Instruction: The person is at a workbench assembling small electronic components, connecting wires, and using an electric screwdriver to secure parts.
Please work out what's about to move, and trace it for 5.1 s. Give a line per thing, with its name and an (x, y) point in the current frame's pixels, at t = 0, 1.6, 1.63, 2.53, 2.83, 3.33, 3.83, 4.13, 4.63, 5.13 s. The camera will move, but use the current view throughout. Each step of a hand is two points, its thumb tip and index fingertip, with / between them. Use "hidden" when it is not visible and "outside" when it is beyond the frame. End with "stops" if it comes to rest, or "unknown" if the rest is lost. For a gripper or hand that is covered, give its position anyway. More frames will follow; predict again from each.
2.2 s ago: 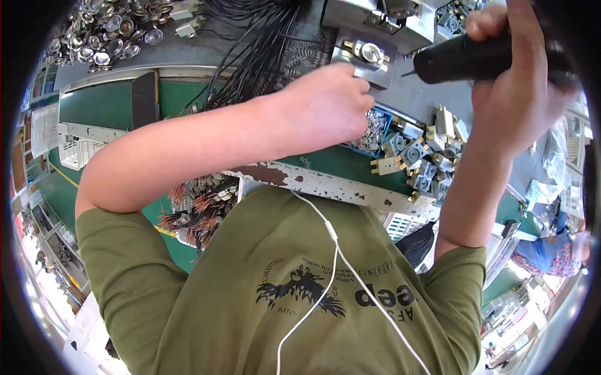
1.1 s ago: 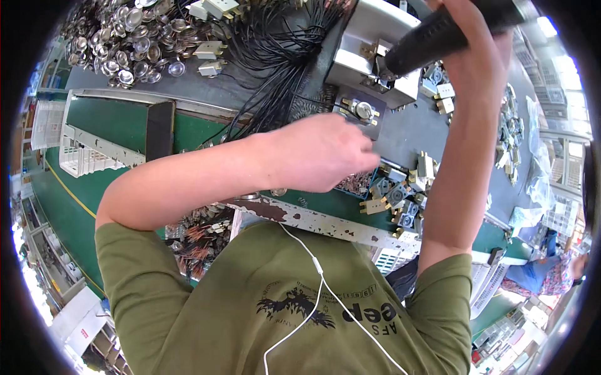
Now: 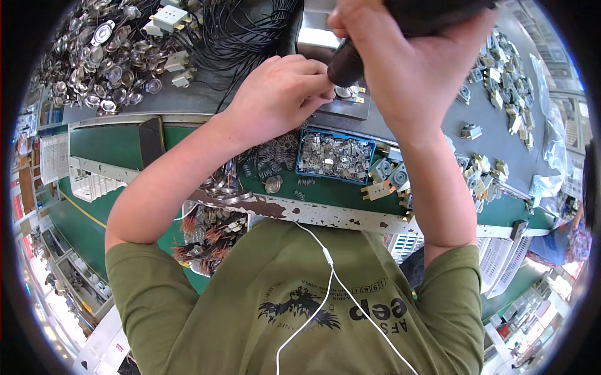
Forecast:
black electric screwdriver: (408, 19) (456, 10) stops
grey thermostat housing with brass terminals: (470, 132) (481, 140) (474, 130) (352, 86) (343, 83) (345, 91) stops
round metal sensor cap with black wire: hidden hidden hidden hidden hidden (257, 189) (369, 169) (343, 170) (363, 130) (386, 84)
left hand: (324, 97)/(322, 91) (251, 13)/outside outside (282, 35)/(276, 23) (267, 41)/(263, 31) (256, 106)/(260, 96) (319, 73)/(318, 60) (341, 87)/(341, 80) (298, 126)/(312, 116) (336, 117)/(341, 100)
right hand: outside (475, 132)/(477, 114) (473, 134)/(473, 115) (361, 100)/(367, 80) (361, 97)/(354, 82) (282, 170)/(283, 157) (365, 161)/(344, 134) (342, 173)/(328, 144) (328, 160)/(318, 135) (385, 98)/(394, 73)

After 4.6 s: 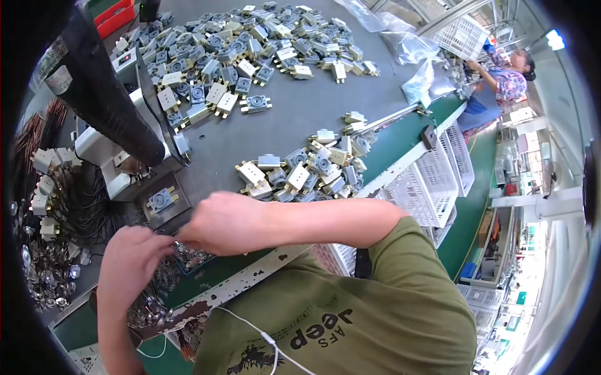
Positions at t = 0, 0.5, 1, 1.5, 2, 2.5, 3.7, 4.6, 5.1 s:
black electric screwdriver: (101, 96) (101, 96) (101, 96) (101, 96) (101, 96) (101, 96) (189, 57) (199, 95) (200, 98)
round metal sensor cap with black wire: (190, 217) (174, 176) (168, 205) (179, 220) (179, 219) (160, 192) (170, 192) stops
left hand: (158, 245)/(160, 233) (169, 223)/(165, 209) (158, 231)/(152, 223) (176, 234)/(155, 230) (170, 233)/(153, 232) (158, 211)/(159, 181) (171, 204)/(163, 192) (171, 203)/(164, 188) (171, 204)/(165, 187)
right hand: (195, 251)/(179, 238) (183, 185)/(175, 161) (177, 213)/(163, 201) (192, 226)/(172, 209) (195, 223)/(171, 206) (205, 133)/(189, 92) (94, 67)/(126, 10) (87, 116)/(95, 105) (97, 138)/(103, 126)

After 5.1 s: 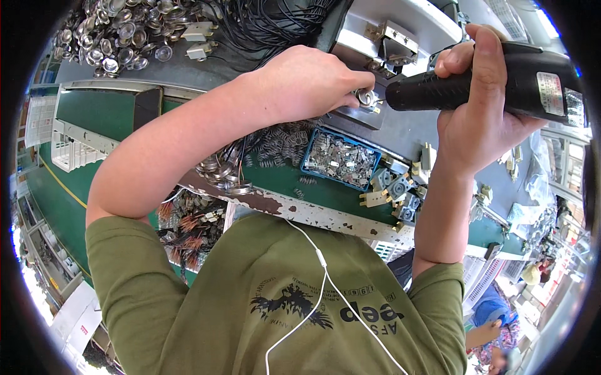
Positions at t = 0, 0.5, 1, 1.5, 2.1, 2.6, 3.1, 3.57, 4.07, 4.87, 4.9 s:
black electric screwdriver: (474, 86) (456, 84) (480, 103) (498, 66) (466, 33) (476, 64) (455, 47) (437, 47) (461, 61) (476, 52) (476, 52)
left hand: (351, 106)/(357, 88) (350, 101)/(355, 87) (342, 151)/(343, 149) (344, 168)/(349, 164) (352, 107)/(346, 100) (339, 104)/(342, 97) (340, 104)/(344, 99) (343, 101)/(340, 83) (339, 109)/(343, 89) outside outside
right hand: (480, 35)/(480, 33) (450, 33)/(464, 19) (544, 101)/(539, 85) (528, 30)/(531, 30) unknown

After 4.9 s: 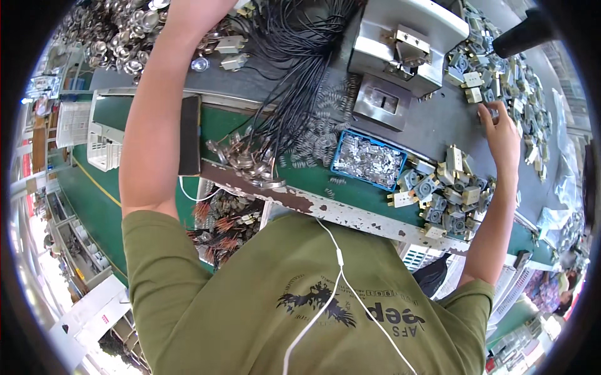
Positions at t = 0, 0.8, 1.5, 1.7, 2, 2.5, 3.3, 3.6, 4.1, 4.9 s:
grey thermostat housing with brass terminals: (491, 112) (388, 106) (388, 99) (388, 99) (388, 99) (388, 99) (387, 102) (385, 98) (393, 102) (393, 102)
round metal sensor cap with black wire: hidden hidden hidden hidden (275, 156) (302, 145) (419, 139) (414, 131) (413, 163) (441, 139)
left hand: outside (338, 69)/(340, 58) (262, 117)/(272, 119) (259, 107)/(260, 110) (259, 106)/(261, 106) (269, 137)/(269, 135) (358, 85)/(361, 73) (362, 83)/(366, 74) (387, 101)/(385, 93) (372, 115)/(381, 108)
right hand: (484, 109)/(491, 103) (404, 124)/(396, 103) (338, 138)/(331, 111) (299, 128)/(303, 128) (306, 127)/(311, 136) (313, 132)/(309, 130) (402, 126)/(393, 101) (401, 118)/(395, 93) (386, 152)/(380, 139) (426, 138)/(433, 117)

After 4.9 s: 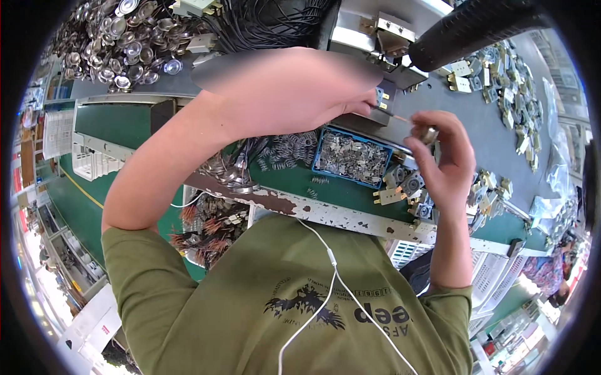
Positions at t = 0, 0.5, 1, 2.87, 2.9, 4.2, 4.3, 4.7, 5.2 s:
black electric screwdriver: (471, 30) (471, 30) (471, 30) (507, 57) (503, 55) (463, 8) (466, 15) (473, 34) (481, 73)
round metal sensor cap with black wire: (427, 135) (386, 110) (399, 117) (368, 94) stops
left hand: (350, 112)/(360, 104) (337, 101)/(343, 99) (370, 131)/(351, 107) (358, 102)/(361, 85) (359, 103)/(361, 86) (358, 104)/(368, 87) (358, 105)/(368, 88) (360, 107)/(371, 89) (361, 103)/(364, 84)
right hand: (411, 133)/(418, 111) (398, 103)/(382, 90) (392, 129)/(402, 96) unknown

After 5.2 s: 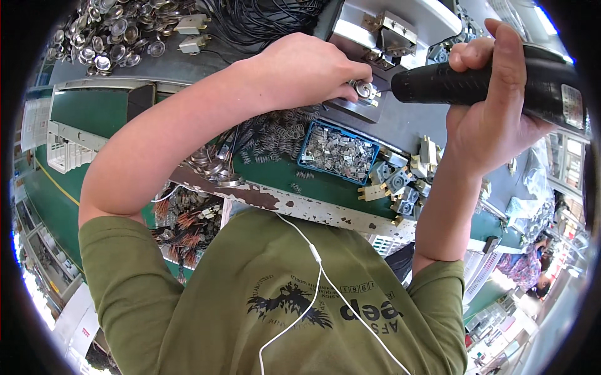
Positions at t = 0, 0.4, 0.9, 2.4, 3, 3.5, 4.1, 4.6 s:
black electric screwdriver: (484, 84) (472, 83) (453, 73) (502, 48) (503, 86) (481, 58) (422, 30) (461, 48)
left hand: (352, 98)/(355, 80) (350, 98)/(350, 81) (349, 97)/(350, 84) (337, 164)/(345, 159) (345, 102)/(342, 92) (335, 96)/(338, 91) (341, 94)/(335, 72) (346, 100)/(346, 83)
right hand: (504, 39)/(499, 33) (480, 33)/(477, 27) (451, 12)/(460, 10) outside/(516, 1) (492, 15)/(510, 14) outside outside outside

